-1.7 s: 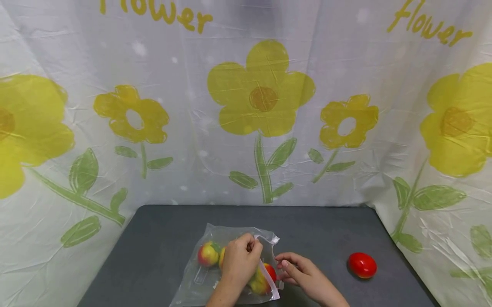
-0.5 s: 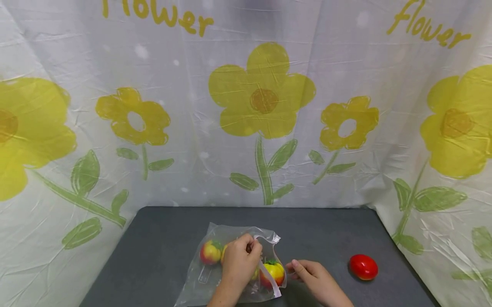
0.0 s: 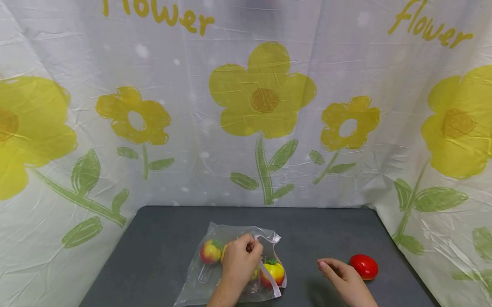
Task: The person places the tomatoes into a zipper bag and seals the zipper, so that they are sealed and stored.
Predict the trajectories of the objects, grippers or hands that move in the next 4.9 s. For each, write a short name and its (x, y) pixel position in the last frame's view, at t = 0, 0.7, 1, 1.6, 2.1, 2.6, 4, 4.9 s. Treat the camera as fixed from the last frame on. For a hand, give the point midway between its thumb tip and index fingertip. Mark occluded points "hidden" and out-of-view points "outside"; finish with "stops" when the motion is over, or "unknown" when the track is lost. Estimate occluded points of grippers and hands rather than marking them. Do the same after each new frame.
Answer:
red and yellow tomato: (364, 267) (362, 266) (363, 266) (356, 271) (350, 283) (351, 283) (291, 274) (274, 259)
right hand: (313, 261) (355, 262) (367, 266) (350, 269) (339, 273) (344, 280) (291, 270) (273, 258)

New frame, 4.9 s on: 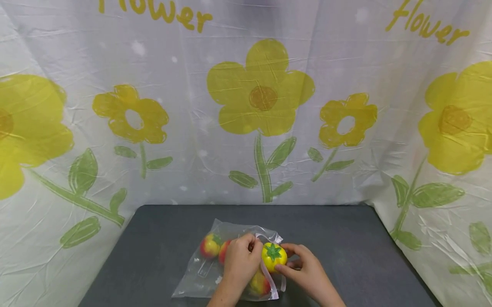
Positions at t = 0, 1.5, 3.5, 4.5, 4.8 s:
clear zipper bag: (225, 263) (227, 263) (253, 271) (265, 253) (265, 248)
red and yellow tomato: (274, 257) (263, 249) (267, 248) (256, 227) (253, 224)
red and yellow tomato: (260, 282) (260, 282) (292, 281) (299, 238) (292, 235)
left hand: (254, 245) (252, 243) (280, 234) (239, 196) (224, 200)
right hand: (273, 255) (262, 302) unknown

